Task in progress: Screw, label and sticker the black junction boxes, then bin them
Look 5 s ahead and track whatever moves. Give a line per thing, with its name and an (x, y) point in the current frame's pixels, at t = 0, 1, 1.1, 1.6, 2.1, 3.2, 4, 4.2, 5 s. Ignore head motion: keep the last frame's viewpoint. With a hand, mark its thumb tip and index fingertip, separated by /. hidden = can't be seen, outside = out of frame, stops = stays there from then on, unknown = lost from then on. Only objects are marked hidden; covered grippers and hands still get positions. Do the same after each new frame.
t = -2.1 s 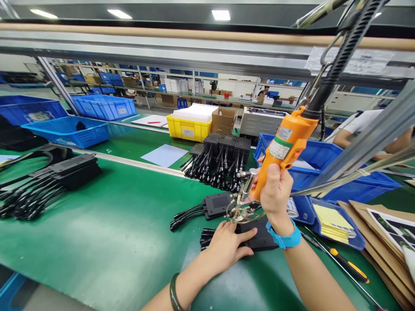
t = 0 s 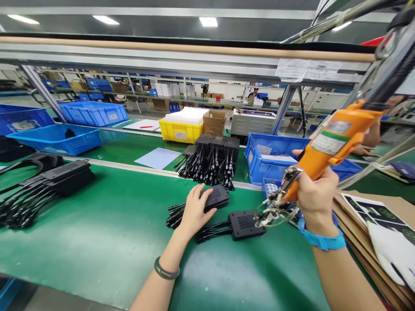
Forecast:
orange electric screwdriver: (329, 147) (334, 127) (334, 125) (276, 133) stops
black junction box with cables: (247, 223) (249, 221) (249, 221) (248, 215) (273, 237) (260, 225) (266, 220) stops
left hand: (213, 208)/(213, 191) (245, 242)/(243, 226) (245, 242)/(243, 226) (243, 233)/(243, 219) (265, 233)/(265, 228) (264, 236)/(252, 211) (253, 221)/(251, 209) (246, 216)/(251, 211) (247, 218)/(252, 214)

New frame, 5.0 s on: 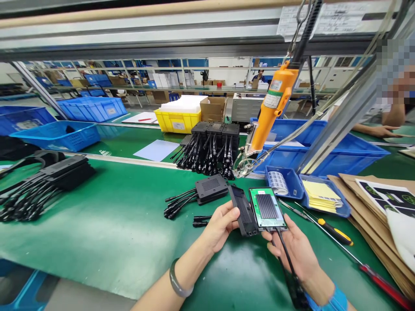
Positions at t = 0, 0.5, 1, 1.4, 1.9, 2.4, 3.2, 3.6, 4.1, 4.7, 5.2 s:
black junction box with cables: (265, 208) (252, 221) (253, 223) (253, 224) (256, 225) (250, 208) (264, 223) (264, 223) (265, 240) (248, 218) (245, 211)
left hand: (243, 209)/(250, 204) (258, 236)/(249, 203) (261, 245)/(249, 201) (260, 249)/(249, 200) (257, 247)/(255, 206) (241, 206)/(245, 199) (250, 219)/(244, 211) (249, 217)/(246, 211) (266, 242)/(260, 232) (233, 204)/(234, 193) (242, 231)/(245, 207)
right hand: (278, 214)/(264, 219) (259, 241)/(255, 212) (256, 252)/(254, 216) (255, 259)/(256, 219) (264, 242)/(257, 224) (274, 230)/(272, 233) (283, 228)/(271, 225) (282, 230)/(273, 222) (266, 244)/(263, 231) (253, 224)/(240, 216) (260, 147)/(268, 126)

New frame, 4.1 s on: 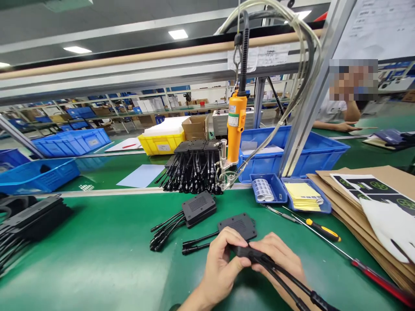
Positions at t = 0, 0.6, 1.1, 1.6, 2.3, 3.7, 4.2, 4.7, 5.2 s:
orange electric screwdriver: (235, 127) (235, 127) (233, 126) (247, 122) (244, 138) (260, 161) (252, 160) (244, 160) (239, 165)
black junction box with cables: (250, 254) (237, 232) (235, 225) (234, 228) (235, 228) (233, 227) stops
left hand: (248, 257)/(244, 246) (217, 221)/(218, 208) (234, 247)/(234, 220) (231, 254)/(232, 222) (231, 249)/(233, 222) (231, 248)/(230, 225) (229, 250)/(231, 224) (232, 246)/(230, 226) (231, 246)/(229, 226)
right hand: (252, 259)/(248, 245) (243, 238)/(229, 231) (232, 160)/(237, 139) (249, 124)/(233, 138) (249, 141)/(235, 150) (270, 157)/(251, 166) unknown

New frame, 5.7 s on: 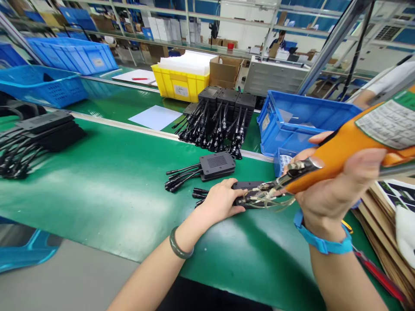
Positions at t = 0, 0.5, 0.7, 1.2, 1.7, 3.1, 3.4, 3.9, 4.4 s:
orange electric screwdriver: (360, 143) (345, 108) (340, 94) (336, 102) (369, 75) outside (366, 101) (372, 128) outside
black junction box with cables: (248, 193) (252, 195) (252, 196) (252, 196) (258, 195) (256, 196) (253, 196) (252, 193) (217, 159)
left hand: (243, 211)/(246, 193) (238, 213)/(246, 193) (238, 213)/(246, 193) (236, 212)/(246, 192) (250, 213)/(254, 192) (248, 209)/(250, 189) (248, 208)/(246, 191) (249, 210)/(249, 196) (208, 171)/(208, 149)

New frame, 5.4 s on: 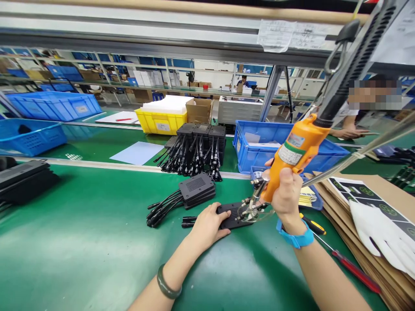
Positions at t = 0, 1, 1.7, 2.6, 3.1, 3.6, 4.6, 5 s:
orange electric screwdriver: (293, 155) (281, 141) (300, 102) (262, 138) (262, 144) (302, 122) (305, 127) (260, 135)
right hand: (285, 166)/(268, 167) (275, 147)/(259, 149) (296, 114)/(270, 114) (242, 149)/(242, 147) (240, 156)/(241, 157) (303, 128)/(270, 130) (303, 141)/(271, 139) (252, 143)/(239, 142)

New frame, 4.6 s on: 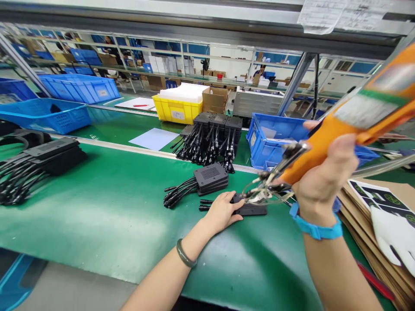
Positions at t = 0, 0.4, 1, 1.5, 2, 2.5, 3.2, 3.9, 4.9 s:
orange electric screwdriver: (350, 119) (288, 127) (265, 151) (325, 119) (292, 148) (383, 104) (278, 106) stops
black junction box with cables: (212, 186) (212, 186) (212, 186) (212, 186) (212, 186) hidden hidden (223, 196) (255, 213)
black junction box with cables: (211, 181) (211, 181) (211, 181) (211, 181) (211, 181) hidden hidden (223, 202) (256, 220)
black junction box with cables: (211, 175) (211, 175) (211, 175) (211, 175) (211, 175) (211, 175) (217, 191) (223, 210) (260, 227)
black junction box with cables: (248, 205) (252, 208) (253, 209) (251, 207) (243, 199) (233, 190) (219, 188) (224, 220) (258, 240)
right hand: (348, 134)/(306, 131) (282, 134)/(265, 133) (268, 149)/(255, 158) (331, 123)/(289, 125) (280, 161)/(263, 160) (382, 118)/(326, 116) (274, 185)/(268, 176) (226, 237)/(237, 191) (261, 255)/(265, 209)

